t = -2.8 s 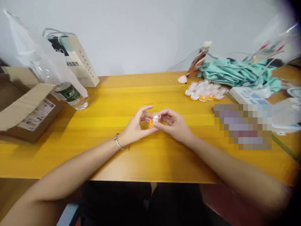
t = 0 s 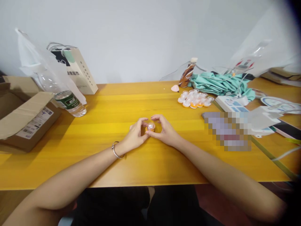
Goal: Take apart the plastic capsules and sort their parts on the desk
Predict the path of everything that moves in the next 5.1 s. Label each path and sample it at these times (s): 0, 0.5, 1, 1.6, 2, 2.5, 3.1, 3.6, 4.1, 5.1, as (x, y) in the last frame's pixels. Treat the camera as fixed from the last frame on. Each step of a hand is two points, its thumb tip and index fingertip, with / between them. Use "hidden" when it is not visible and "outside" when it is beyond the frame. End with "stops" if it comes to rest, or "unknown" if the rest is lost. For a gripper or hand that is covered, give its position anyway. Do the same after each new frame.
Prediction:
clear plastic dome cover: (151, 125) (165, 108) (164, 99) (161, 97) stops
small white printed plastic figure: hidden (150, 127) (150, 127) (150, 126) (150, 126) (150, 126) (151, 126) (153, 121) (149, 118) (148, 117)
left hand: (151, 133)/(149, 120) (151, 134)/(149, 120) (151, 133)/(149, 120) (151, 133)/(149, 120) (151, 133)/(149, 120) (151, 133)/(148, 120) (152, 133)/(151, 122) (151, 135)/(150, 120) (148, 118)/(152, 114) (147, 122)/(149, 115)
right hand: (148, 131)/(150, 120) (165, 108)/(170, 100) (162, 100)/(167, 94) (160, 98)/(163, 98) (160, 98)/(163, 98) (149, 131)/(149, 129) (151, 128)/(150, 130) (150, 123)/(153, 122) (149, 121)/(150, 128) (151, 121)/(148, 117)

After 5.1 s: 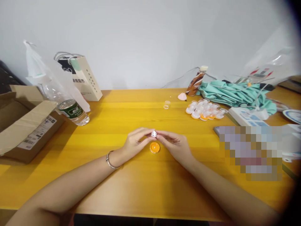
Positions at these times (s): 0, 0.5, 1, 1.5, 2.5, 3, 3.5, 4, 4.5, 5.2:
small white printed plastic figure: (154, 134) (156, 141) (157, 141) (155, 138) (164, 119) (161, 119) stops
small white printed plastic figure: hidden hidden hidden hidden (154, 141) (156, 137) (155, 141) (156, 141) (155, 138) (162, 118)
small white printed figure with stem: hidden hidden hidden hidden hidden hidden hidden hidden (154, 140) (147, 131)
left hand: (153, 138)/(156, 131) (154, 144)/(158, 138) (154, 144)/(158, 138) (151, 142)/(157, 139) (165, 119)/(164, 118) (152, 142)/(157, 132) (151, 144)/(156, 138) (152, 144)/(157, 139) (151, 142)/(155, 137) (147, 134)/(149, 129)
right hand: (157, 138)/(154, 132) (158, 141)/(153, 139) (159, 141)/(154, 141) (157, 139)/(153, 136) (157, 144)/(151, 139) (156, 139)/(156, 135) (155, 140)/(154, 140) (156, 140)/(155, 140) (154, 136)/(156, 136) (161, 119)/(164, 114)

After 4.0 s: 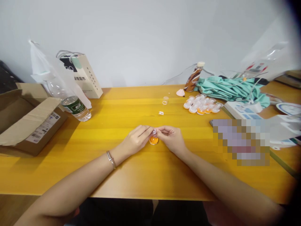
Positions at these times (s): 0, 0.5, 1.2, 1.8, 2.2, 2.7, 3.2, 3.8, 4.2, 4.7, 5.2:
small white printed plastic figure: (154, 132) (152, 129) (159, 112) (153, 114) stops
small white printed figure with stem: hidden (153, 131) (147, 123) (147, 124) (176, 113) (174, 114) (176, 119) stops
left hand: (151, 135)/(155, 131) (150, 133)/(153, 128) (146, 127)/(148, 122) (146, 128)/(148, 123) (150, 132)/(151, 123) (156, 143)/(158, 131) (156, 144)/(158, 136) (154, 142)/(154, 134) stops
right hand: (154, 132)/(154, 132) (153, 128)/(155, 128) (160, 114)/(163, 109) (145, 127)/(145, 126) (174, 110)/(175, 109) (174, 111)/(175, 112) (159, 142)/(158, 129) (153, 142)/(156, 137) (159, 123)/(160, 116) (154, 124)/(151, 114) (176, 123)/(172, 115)

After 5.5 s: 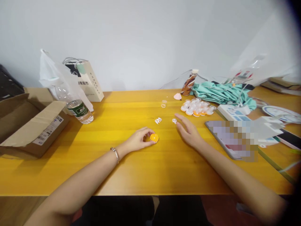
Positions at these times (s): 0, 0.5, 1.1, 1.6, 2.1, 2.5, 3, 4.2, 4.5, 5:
orange plastic disc: (154, 137) (154, 136) (139, 110) stops
left hand: (155, 142)/(155, 136) (154, 141)/(156, 136) (139, 113)/(139, 110) (139, 115)/(138, 110) (152, 140)/(155, 137) (152, 139)/(153, 139) (152, 140)/(151, 140) (155, 139)/(155, 139) (155, 140)/(154, 139) (138, 130)/(136, 130)
right hand: (176, 124)/(173, 116) (154, 142)/(154, 137) (154, 141)/(153, 136) (154, 143)/(153, 136) (153, 143)/(153, 137) stops

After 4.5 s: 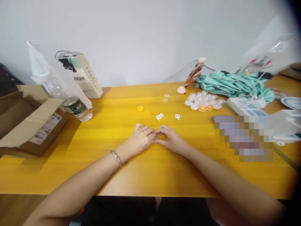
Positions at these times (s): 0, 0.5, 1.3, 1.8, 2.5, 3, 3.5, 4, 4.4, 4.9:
left hand: (157, 138)/(155, 136) (138, 128)/(136, 128) (138, 129)/(140, 130) (137, 128)/(139, 127) (152, 136)/(152, 134) (152, 136)/(153, 135) (152, 136)/(153, 135) (150, 132)/(151, 132) (119, 120)/(117, 123) (136, 126)/(136, 125)

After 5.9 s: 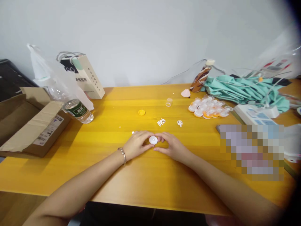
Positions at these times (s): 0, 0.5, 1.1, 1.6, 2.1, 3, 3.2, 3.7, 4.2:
white round capsule base: (153, 140) (131, 116) (127, 115) (126, 113) stops
small white plastic button: hidden (154, 142) (154, 142) (154, 142) (154, 143) hidden hidden (114, 118) (114, 118)
left hand: (154, 144)/(155, 137) (132, 120)/(129, 113) (125, 117)/(127, 117) (127, 118)/(129, 115) (155, 144)/(158, 144) (120, 123)/(120, 122) (121, 127)/(121, 127) (119, 133)/(120, 134) (114, 120)/(114, 118)

